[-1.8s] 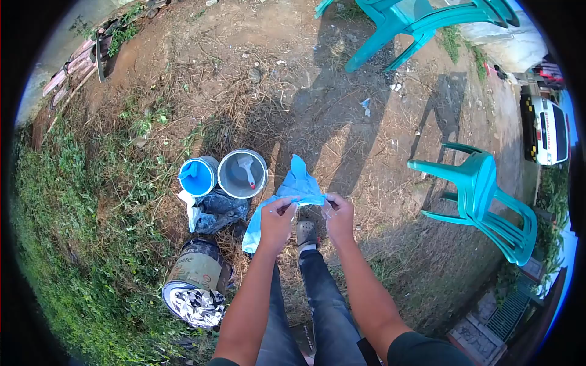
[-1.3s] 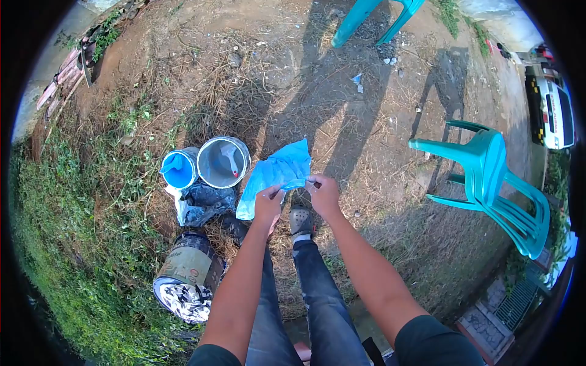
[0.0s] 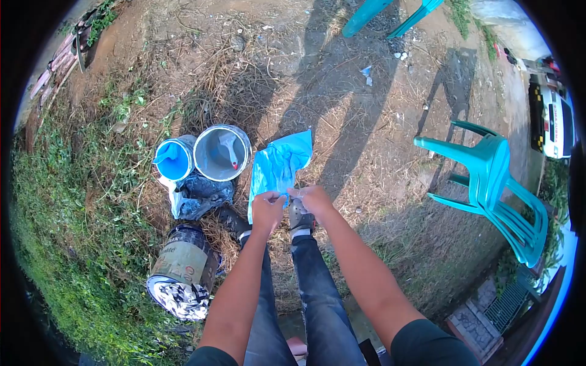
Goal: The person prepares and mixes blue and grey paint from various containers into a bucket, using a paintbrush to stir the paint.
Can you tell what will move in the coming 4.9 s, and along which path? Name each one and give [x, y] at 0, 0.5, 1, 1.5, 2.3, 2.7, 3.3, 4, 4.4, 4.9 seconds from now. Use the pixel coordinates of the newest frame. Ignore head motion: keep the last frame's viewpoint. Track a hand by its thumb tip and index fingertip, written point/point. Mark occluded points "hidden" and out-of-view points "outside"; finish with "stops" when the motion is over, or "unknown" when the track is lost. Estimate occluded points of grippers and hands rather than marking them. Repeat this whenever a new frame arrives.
blue plastic paint bag: [278, 165] [276, 167] [275, 168] [274, 168] [271, 167] [273, 172] [278, 164] [284, 174] stops
left hand: [284, 197]/[282, 199] [288, 201]/[286, 204] [286, 201]/[287, 203] [287, 194]/[289, 195] [281, 201]/[273, 200] [241, 207]/[240, 209] [279, 196]/[282, 199] [292, 211]/[296, 210] [289, 215]/[294, 216] [290, 210]/[296, 209]
right hand: [288, 194]/[295, 202] [287, 192]/[292, 193] [292, 183]/[293, 188] [293, 181]/[285, 189] [287, 187]/[285, 187] [286, 191]/[284, 191] [276, 209]/[280, 204] [287, 202]/[281, 205] [281, 206]/[276, 206] [298, 193]/[278, 201]

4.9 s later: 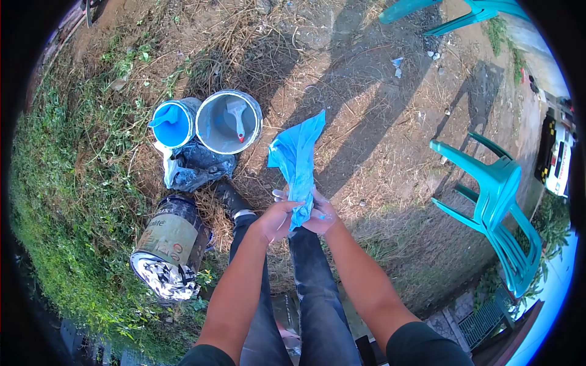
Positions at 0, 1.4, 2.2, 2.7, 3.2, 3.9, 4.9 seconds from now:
blue plastic paint bag: [297, 160] [235, 202] [181, 213] [178, 210] [191, 201] [208, 190] [199, 191]
white plastic bag: [168, 163] [168, 163] [168, 163] [155, 172] [171, 175] [214, 202] [215, 217]
left hand: [301, 200]/[307, 199] [245, 246]/[258, 239] [178, 222]/[180, 215] [177, 216]/[181, 210] [200, 224]/[196, 218] [193, 202]/[199, 196] [182, 208]/[186, 198]
right hand: [312, 182]/[287, 186] [238, 216]/[243, 226] [164, 188]/[165, 183] [158, 183]/[154, 179] [209, 193]/[202, 194] [218, 219]/[208, 198] [199, 211]/[199, 210]

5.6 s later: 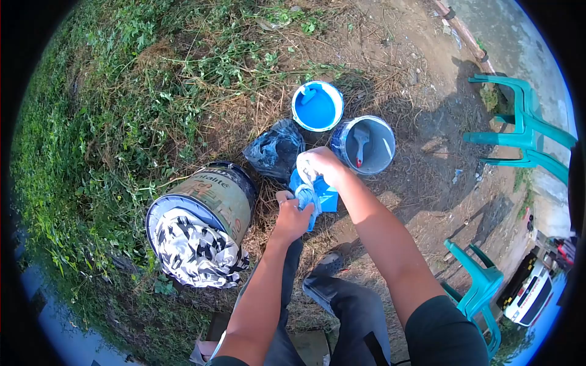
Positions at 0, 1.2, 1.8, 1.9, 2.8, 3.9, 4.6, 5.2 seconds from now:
blue plastic paint bag: [314, 195] [315, 184] [311, 183] [310, 182] [315, 183] [315, 173] [307, 170] [307, 171]
white plastic bag: [307, 186] [292, 193] [298, 195] [302, 194] [320, 191] [300, 207] [272, 196] hidden
black plastic bag: [273, 150] [273, 150] [273, 150] [273, 150] [279, 152] [268, 184] [255, 171] [256, 167]
left hand: [305, 202]/[301, 208] [287, 182]/[294, 191] [286, 191]/[290, 196] [290, 193]/[292, 200] [270, 164]/[259, 153] [264, 233]/[262, 222] [265, 206]/[245, 201] [274, 194]/[251, 184]
right hand: [300, 158]/[301, 167] [297, 210]/[291, 198] [308, 195]/[307, 199] [304, 188]/[305, 193] [328, 181]/[322, 178] [313, 197]/[306, 189] [273, 204]/[284, 190] [288, 207]/[286, 195]

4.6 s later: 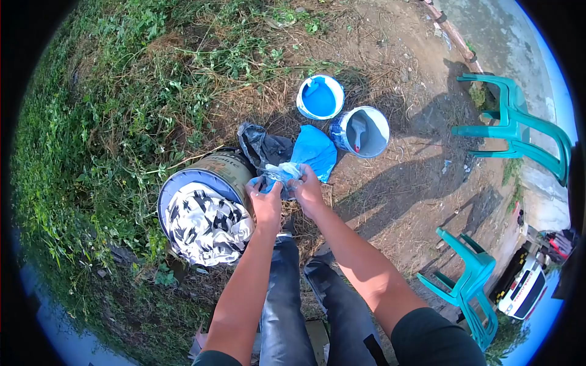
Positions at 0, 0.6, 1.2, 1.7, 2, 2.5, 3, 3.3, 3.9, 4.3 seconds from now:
blue plastic paint bag: [311, 154] [310, 156] [311, 155] [305, 153] [301, 155] [298, 157] [299, 155] [289, 153] stops
black plastic bag: [264, 154] [265, 151] [265, 150] [261, 146] [256, 147] stops
grey paint bucket with red-tipped brush: [362, 132] [362, 132] [362, 132] [362, 132] [362, 132] [362, 132] [362, 132] [362, 132] [362, 131] [378, 123]
left hand: [278, 181]/[258, 178] [285, 172]/[262, 164] [302, 176]/[283, 177] [273, 170]/[258, 160] [266, 174]/[249, 169] [265, 169]/[256, 171] [267, 161]/[262, 158] [304, 155]/[302, 153] [355, 148]/[335, 138] [370, 145]/[355, 134]
right hand: [285, 180]/[294, 168] [296, 184]/[295, 174] [308, 186]/[308, 171] [290, 172]/[301, 155] [264, 191]/[264, 168] [272, 185]/[268, 164] [282, 171]/[286, 157] [355, 152]/[361, 142] [382, 142]/[384, 141] [396, 132]/[404, 125]

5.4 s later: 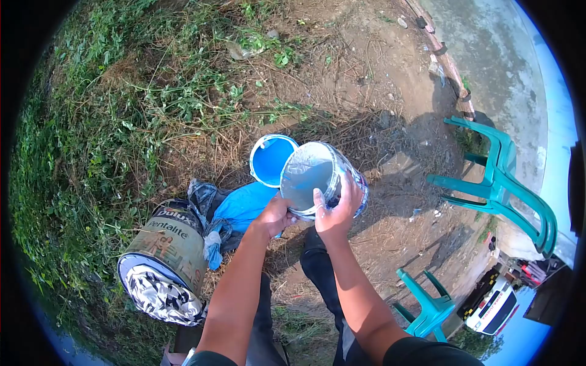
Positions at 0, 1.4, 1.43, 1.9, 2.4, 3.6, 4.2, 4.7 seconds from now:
grey paint bucket with red-tipped brush: [320, 181] [314, 185] [314, 185] [315, 183] [315, 183] [330, 189] [336, 198] [335, 206]
left hand: [296, 205]/[298, 190] [287, 192]/[293, 195] [286, 192]/[293, 196] [286, 190]/[291, 196] [284, 190]/[291, 196] [314, 210]/[302, 194] [316, 210]/[302, 198] [263, 176]/[240, 169]
right hand: [317, 193]/[344, 172] [291, 202]/[318, 171] [291, 202]/[317, 171] [288, 199]/[315, 167] [285, 199]/[310, 166] [349, 207]/[363, 187] [347, 212]/[366, 195] [299, 187]/[307, 168]

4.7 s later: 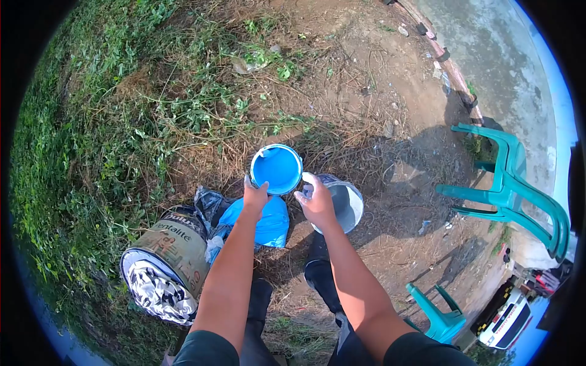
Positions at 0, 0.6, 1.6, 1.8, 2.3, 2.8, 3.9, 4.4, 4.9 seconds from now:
blue paint bucket: [277, 169] [274, 199] hidden hidden hidden hidden hidden hidden hidden
blue-coated paintbrush: [266, 154] [253, 171] hidden hidden hidden hidden hidden hidden hidden
left hand: [264, 185]/[243, 177] [247, 233]/[236, 204] unknown
right hand: [296, 194]/[305, 175] [299, 206]/[315, 168] unknown

